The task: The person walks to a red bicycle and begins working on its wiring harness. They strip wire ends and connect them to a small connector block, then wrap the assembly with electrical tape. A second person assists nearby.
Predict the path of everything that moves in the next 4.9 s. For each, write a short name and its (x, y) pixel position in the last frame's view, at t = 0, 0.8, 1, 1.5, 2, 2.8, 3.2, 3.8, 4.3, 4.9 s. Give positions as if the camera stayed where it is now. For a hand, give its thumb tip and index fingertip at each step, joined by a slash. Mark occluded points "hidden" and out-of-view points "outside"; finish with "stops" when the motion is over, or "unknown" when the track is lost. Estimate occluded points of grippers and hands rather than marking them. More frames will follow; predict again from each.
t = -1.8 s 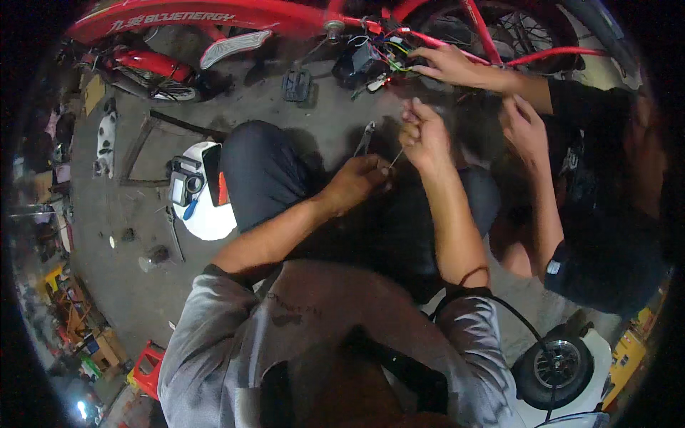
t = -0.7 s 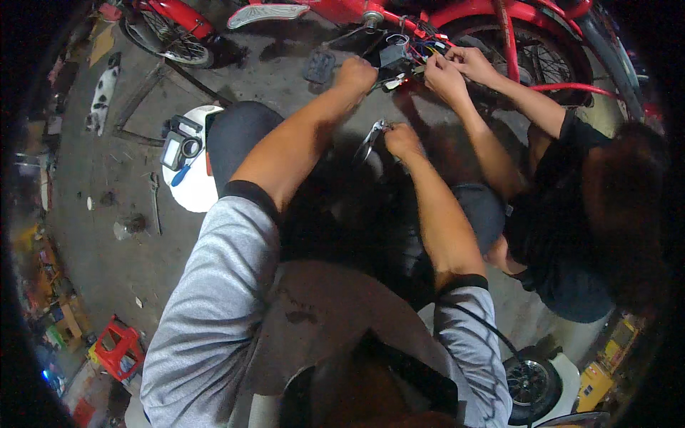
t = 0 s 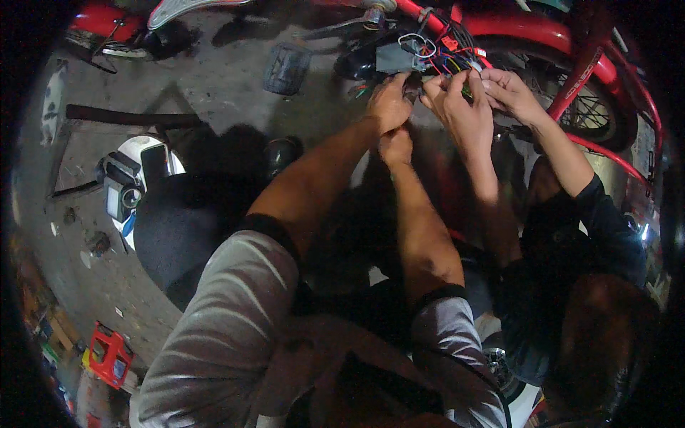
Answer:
wiring harness with white connectors: (422, 71) (425, 76) (421, 82) (416, 84) (410, 83) (411, 90) (414, 89) (417, 90) (418, 87) (424, 73)
beige module with red LED: hidden hidden hidden (366, 119) (361, 122) (349, 113) (342, 107) (340, 108) hidden hidden
left hand: (409, 95)/(407, 77) (416, 88)/(416, 80) (411, 92)/(414, 86) (402, 94)/(402, 88) (399, 96)/(393, 86) (409, 118)/(401, 98) (408, 114)/(404, 99) (413, 112)/(408, 97) (404, 105)/(407, 92) (391, 95)/(401, 85)
right hand: (381, 132)/(388, 125) (431, 92)/(430, 84) (425, 97)/(423, 88) (420, 97)/(412, 93) (420, 90)/(411, 97) (424, 98)/(415, 102) (418, 100)/(411, 103) (419, 95)/(412, 99) (434, 100)/(432, 95) (413, 92)/(407, 99)

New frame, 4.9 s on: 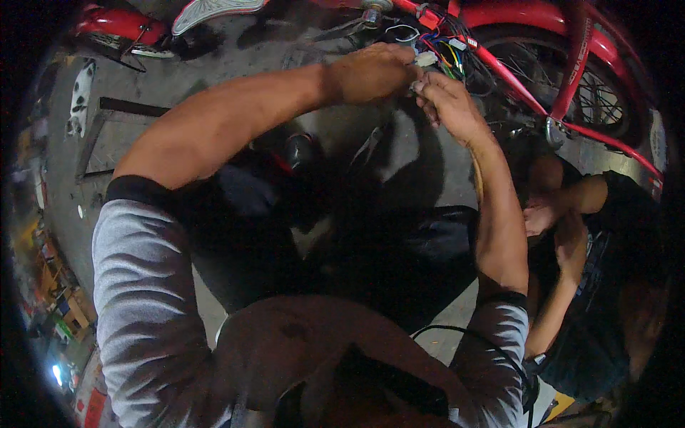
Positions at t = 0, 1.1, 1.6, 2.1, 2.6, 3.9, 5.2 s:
beige module with red LED: hidden (396, 116) (394, 104) (401, 101) (404, 102) (419, 96) (406, 100)
left hand: (398, 90)/(408, 81) (409, 84)/(412, 77) (415, 61)/(419, 68) (423, 61)/(423, 72) (427, 57)/(432, 69) (431, 57)/(432, 65) (429, 55)/(427, 67)
right hand: (418, 87)/(415, 94) (437, 80)/(425, 82) (435, 60)/(423, 58) (434, 61)/(422, 51) (435, 63)/(424, 53) (434, 60)/(422, 54) (425, 66)/(418, 52)

